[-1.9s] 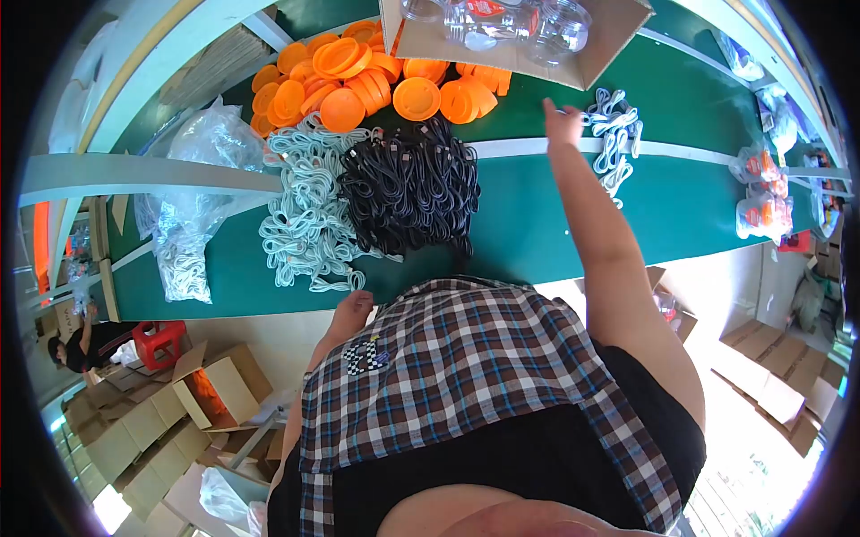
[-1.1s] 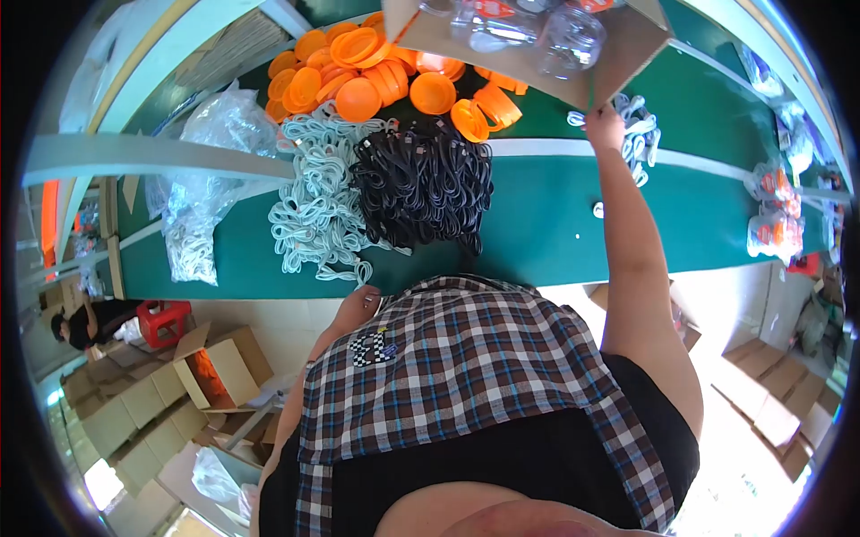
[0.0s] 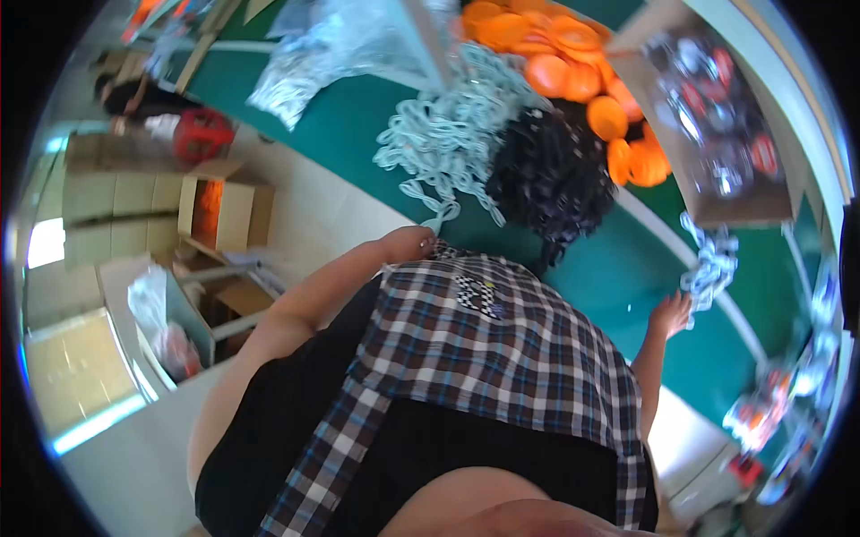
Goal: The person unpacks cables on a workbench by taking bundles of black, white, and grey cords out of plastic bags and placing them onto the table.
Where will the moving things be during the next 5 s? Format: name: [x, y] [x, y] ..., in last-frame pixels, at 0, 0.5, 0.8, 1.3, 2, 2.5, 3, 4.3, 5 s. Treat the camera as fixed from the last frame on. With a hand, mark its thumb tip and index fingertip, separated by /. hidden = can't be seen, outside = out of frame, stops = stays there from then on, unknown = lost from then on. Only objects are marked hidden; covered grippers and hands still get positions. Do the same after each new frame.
clear plastic bag for white cables: [289, 83] [289, 83] [298, 85] [315, 94] [282, 103] [288, 103] [289, 100] [260, 115] [500, 277]
large bunch of white cables: [289, 83] [289, 83] [298, 85] [315, 94] [280, 100] [286, 100] [286, 97] [260, 113] [487, 287]
left hand: [428, 248]/[430, 241] [302, 134]/[298, 126] [248, 102]/[245, 100] [265, 75]/[268, 76] [252, 132]/[256, 133] [253, 137]/[254, 138] [256, 136]/[256, 140] [219, 119]/[221, 108] [527, 224]/[547, 218]
right hand: [668, 300]/[677, 289] [529, 198]/[521, 183] [360, 187]/[350, 177] [321, 159]/[322, 155] [245, 128]/[243, 127] [254, 132]/[257, 129] [253, 136]/[259, 137] [283, 93]/[289, 103] [465, 355]/[474, 329]

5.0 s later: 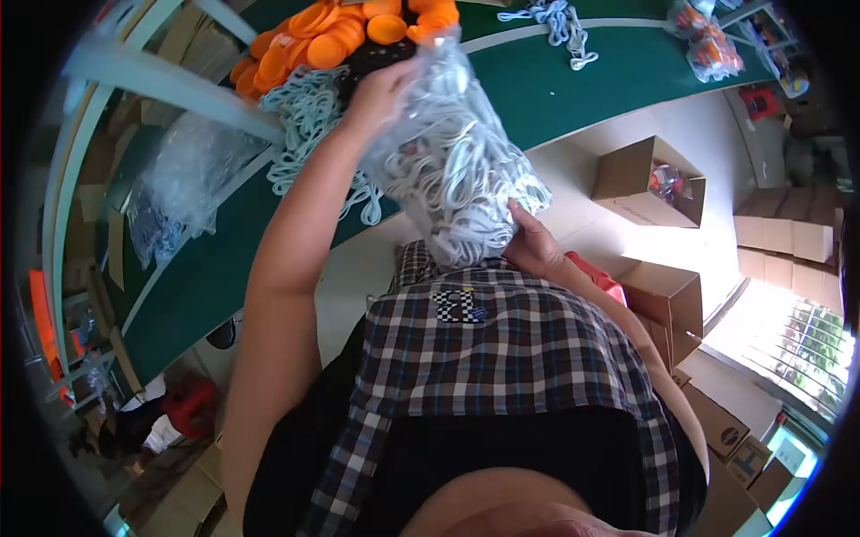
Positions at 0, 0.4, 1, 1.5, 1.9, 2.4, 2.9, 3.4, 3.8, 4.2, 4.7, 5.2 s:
clear plastic bag for white cables: [454, 154] [522, 109] [480, 47] [483, 47] [495, 37] [499, 26] [498, 13] [498, 32] [487, 65] [494, 53] [493, 62] [478, 77]
large bunch of white cables: [457, 168] [511, 133] [467, 73] [467, 73] [475, 63] [478, 50] [475, 37] [480, 53] [474, 75] [478, 57] [478, 58] [474, 67]
left hand: [413, 83]/[419, 70] [513, 45]/[511, 45] [454, 84]/[435, 80] [460, 83]/[456, 100] [482, 43]/[486, 59] [449, 24]/[451, 37] [432, 16]/[433, 29] [436, 46]/[444, 61] [492, 94]/[477, 107] [484, 86]/[472, 101] [479, 93]/[467, 104] [455, 103]/[449, 90]
right hand: [506, 208]/[488, 196] [564, 137]/[547, 137] [535, 89]/[524, 104] [537, 92]/[537, 100] [532, 104]/[534, 111] [552, 55]/[549, 62] [569, 38]/[561, 41] [569, 64]/[564, 72] [524, 77]/[518, 88] [526, 65]/[514, 71] [523, 92]/[522, 98] [516, 98]/[512, 111]

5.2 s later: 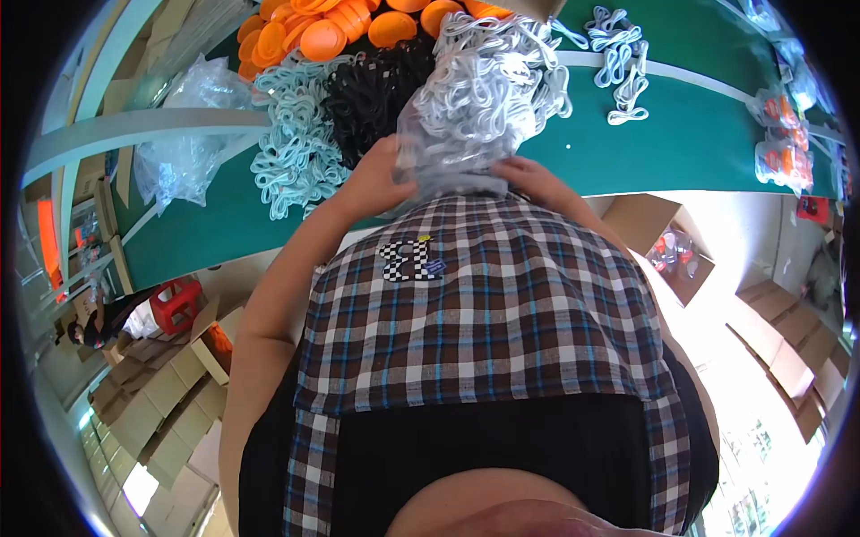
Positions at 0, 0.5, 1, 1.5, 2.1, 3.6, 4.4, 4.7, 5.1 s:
clear plastic bag for white cables: [460, 134] [463, 127] [442, 129] [362, 130] [397, 207] [485, 177] [452, 194] [439, 204] [431, 209]
small bunch of light blue cables: [613, 46] [613, 46] [613, 46] [613, 46] [613, 46] [613, 46] [623, 32] [649, 84] [684, 96]
small bundle of coiled white cable: [630, 94] [630, 94] [630, 94] [630, 94] [628, 103] [555, 89] hidden hidden hidden
coiled light blue cable: hidden hidden hidden hidden hidden [626, 66] [615, 76] [604, 104] [604, 104]
left hand: [412, 176]/[416, 152] [425, 171]/[428, 166] [405, 159]/[411, 151] [314, 180]/[330, 173] [406, 227]/[400, 228] [491, 174]/[485, 177] [440, 222]/[443, 226] [430, 234]/[431, 236] [414, 248]/[422, 243]
right hand: [499, 168]/[495, 175] [516, 112]/[495, 118] [512, 101]/[513, 99] [513, 132]/[538, 117] [639, 100]/[636, 81] [547, 99]/[572, 111] [608, 48]/[609, 39] [656, 98]/[649, 86] [636, 61]/[633, 45]

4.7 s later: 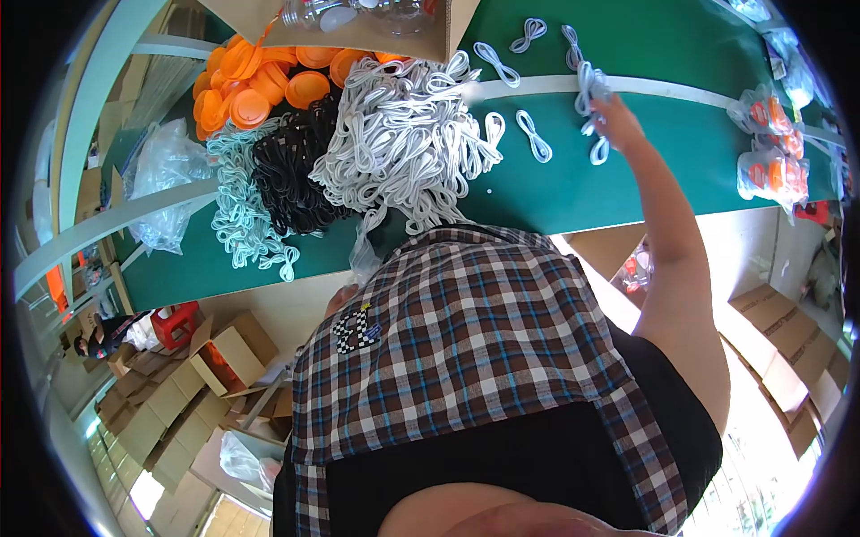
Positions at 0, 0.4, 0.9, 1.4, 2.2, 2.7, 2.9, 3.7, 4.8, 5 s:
clear plastic bag for white cables: [364, 258] [363, 259] [361, 272] [366, 277] [274, 334] [248, 343] [209, 363] [185, 213] hidden hidden
plastic bag of grey cables: hidden hidden hidden hidden hidden hidden [138, 192] [138, 192] [133, 195] [113, 206]
small bunch of light blue cables: [593, 105] [641, 114] stops
coiled light blue cable: [496, 64] [496, 64] [519, 111] hidden hidden hidden hidden hidden hidden hidden
left hand: [354, 289]/[360, 287] [347, 297]/[356, 291] [349, 290]/[354, 283] [361, 307]/[351, 296] [271, 360]/[272, 346] [257, 365]/[253, 350] [231, 380]/[228, 366] [207, 364]/[211, 359] [159, 310]/[163, 306] [140, 307]/[141, 302]
right hand: [600, 121]/[592, 107] [569, 83]/[565, 63] [536, 143]/[529, 118] [478, 203]/[458, 188] [449, 248]/[416, 253] [305, 343]/[276, 325] [228, 372]/[214, 370] [168, 206]/[167, 195] [116, 241]/[119, 234] [89, 254]/[93, 251]

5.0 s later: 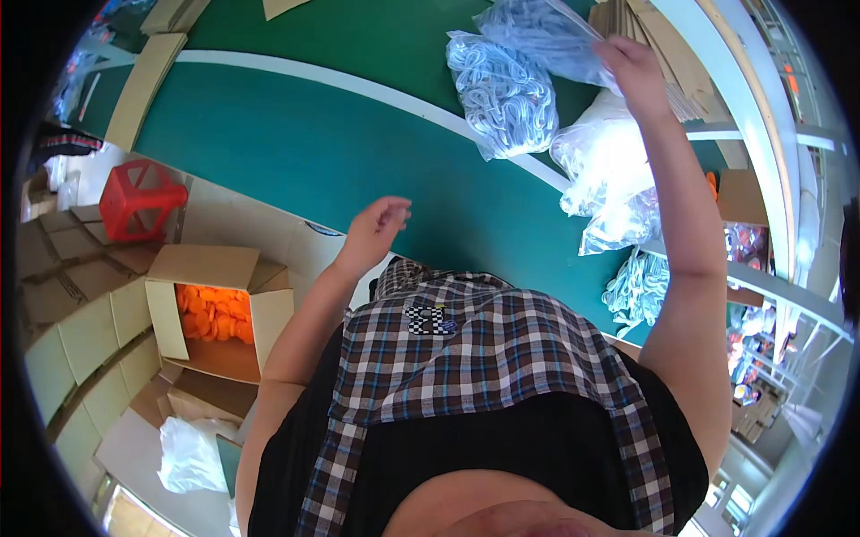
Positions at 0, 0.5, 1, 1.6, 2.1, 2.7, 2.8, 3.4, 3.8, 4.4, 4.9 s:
plastic bag of grey cables: [548, 38] [575, 243] [569, 246] [555, 247] [561, 248] [565, 239] [563, 244] [585, 252] [607, 291] [660, 429] [666, 418]
left hand: [403, 218]/[408, 209] [558, 233]/[562, 223] [623, 288]/[608, 291] [607, 299]/[601, 299] [614, 279]/[610, 281] [606, 278]/[602, 281] [596, 293]/[593, 295] [616, 323]/[616, 324] [702, 331]/[699, 335] [640, 387]/[628, 382] [675, 405]/[671, 401]
right hand: [599, 47]/[599, 61] [633, 233]/[638, 258] [625, 319]/[623, 326] [611, 323]/[614, 327] [616, 296]/[615, 298] [616, 287]/[613, 286] [630, 275]/[629, 272] [592, 286]/[643, 270] [676, 320]/[668, 312] [694, 449]/[691, 444] [688, 449]/[687, 445]

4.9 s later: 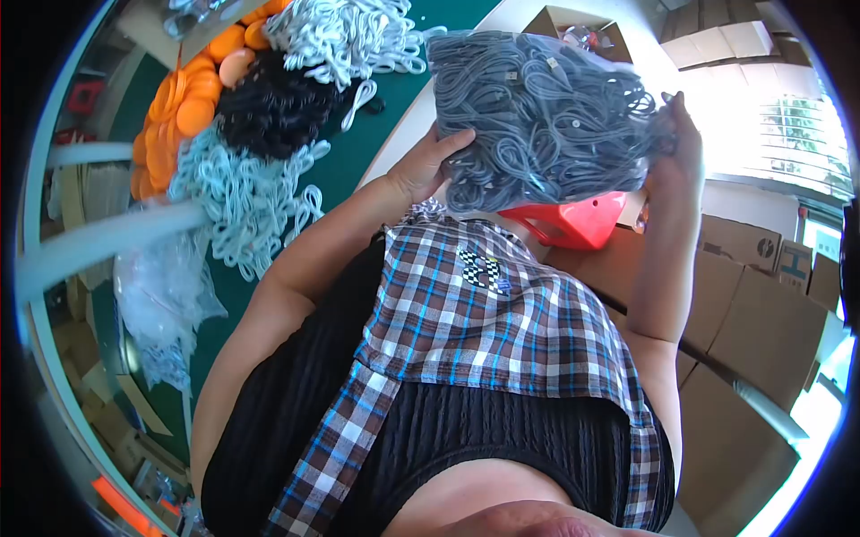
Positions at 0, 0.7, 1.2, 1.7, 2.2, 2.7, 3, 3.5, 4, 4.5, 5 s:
plastic bag of grey cables: [544, 124] outside outside outside outside outside outside outside outside outside outside
left hand: [468, 132]/[479, 119] outside outside outside outside outside outside outside outside outside outside
right hand: [680, 88]/[662, 87] outside outside outside outside outside outside outside outside outside outside

